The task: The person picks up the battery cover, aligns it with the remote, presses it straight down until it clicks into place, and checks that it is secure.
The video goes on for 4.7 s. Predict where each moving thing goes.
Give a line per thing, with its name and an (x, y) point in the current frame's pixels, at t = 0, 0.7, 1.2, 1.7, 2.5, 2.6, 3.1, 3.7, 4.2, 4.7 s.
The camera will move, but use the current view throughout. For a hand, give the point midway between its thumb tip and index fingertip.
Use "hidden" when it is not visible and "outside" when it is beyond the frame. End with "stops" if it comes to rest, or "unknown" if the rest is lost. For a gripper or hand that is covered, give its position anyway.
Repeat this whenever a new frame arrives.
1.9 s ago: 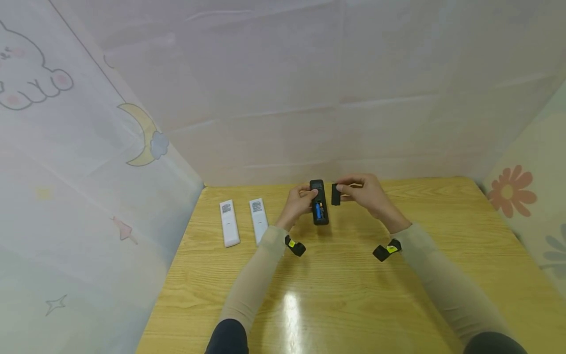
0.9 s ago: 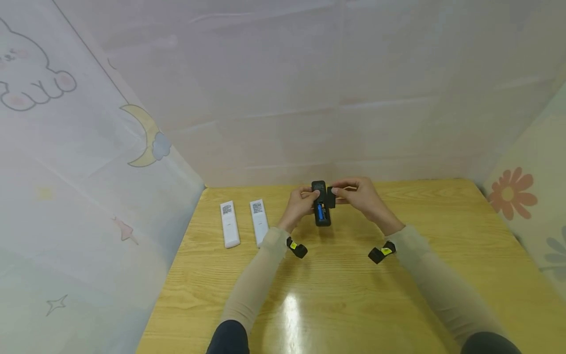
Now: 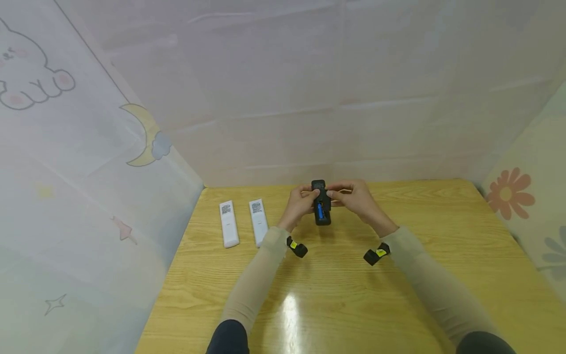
black battery cover: (326, 201) (324, 205) (322, 206) (322, 207) (323, 209) stops
right hand: (334, 191) (331, 196) (330, 197) (330, 198) (330, 199) stops

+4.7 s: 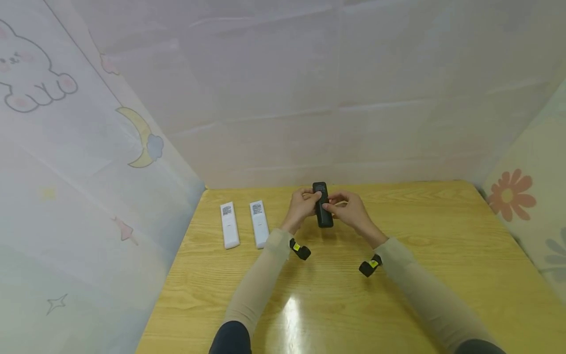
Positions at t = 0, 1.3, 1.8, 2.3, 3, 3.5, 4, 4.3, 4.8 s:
black remote control: (323, 205) (319, 204) (319, 203) (315, 203) (307, 202) (301, 201) (296, 204) (294, 206) (291, 210)
black battery cover: (324, 212) (321, 212) (320, 211) (317, 211) (309, 210) (303, 209) (298, 212) (295, 214) (292, 218)
left hand: (325, 192) (321, 190) (320, 190) (318, 191) (309, 192) (302, 193) (298, 197) (295, 199) (291, 202)
right hand: (332, 202) (328, 203) (328, 202) (325, 202) (318, 202) (311, 201) (307, 205) (303, 206) (301, 210)

